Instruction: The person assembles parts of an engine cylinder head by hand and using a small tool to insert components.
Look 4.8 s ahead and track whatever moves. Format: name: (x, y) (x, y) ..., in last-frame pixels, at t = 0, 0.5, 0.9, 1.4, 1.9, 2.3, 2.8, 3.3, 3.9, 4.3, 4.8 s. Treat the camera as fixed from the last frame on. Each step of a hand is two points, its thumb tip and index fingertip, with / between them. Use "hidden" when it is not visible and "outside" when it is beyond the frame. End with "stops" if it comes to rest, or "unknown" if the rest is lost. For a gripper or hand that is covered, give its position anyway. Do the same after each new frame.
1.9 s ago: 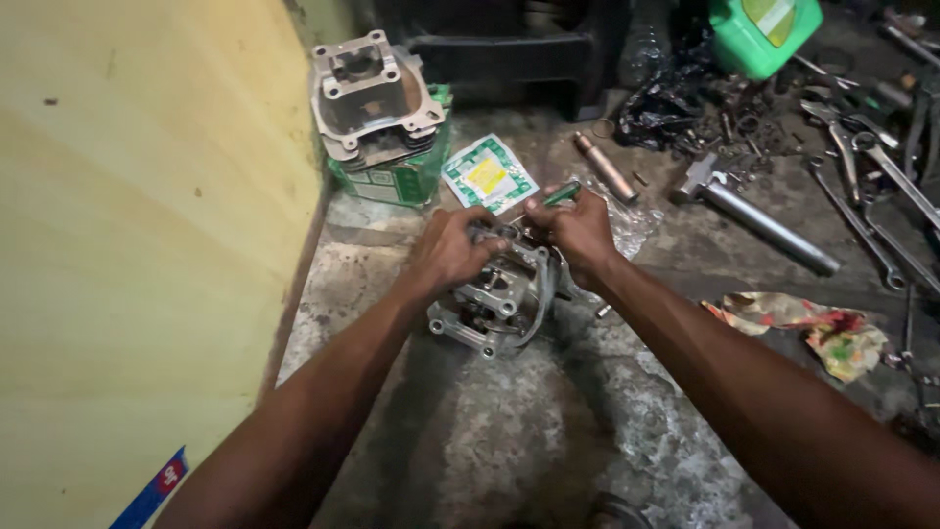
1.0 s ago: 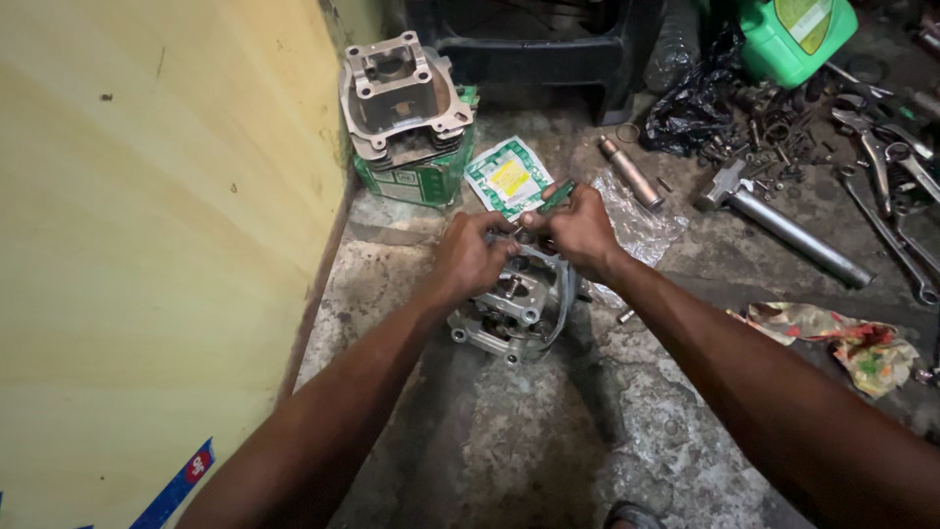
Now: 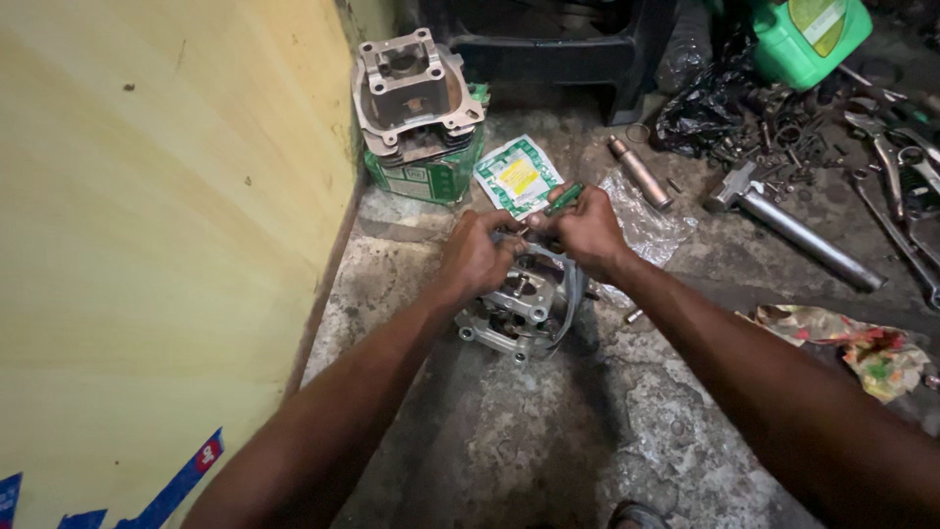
left hand: (516, 249)/(512, 231) (518, 246)/(510, 222) (515, 246)/(512, 230) (520, 246)/(512, 227) (520, 246)/(512, 226) (516, 247)/(513, 229) (518, 247)/(513, 228) (517, 246)/(497, 215) stops
right hand: (534, 215)/(547, 202) (537, 218)/(545, 206) (533, 217)/(546, 207) (536, 217)/(557, 207) (540, 217)/(557, 207) (537, 227)/(553, 215) (539, 224)/(552, 216) (538, 225)/(549, 220) stops

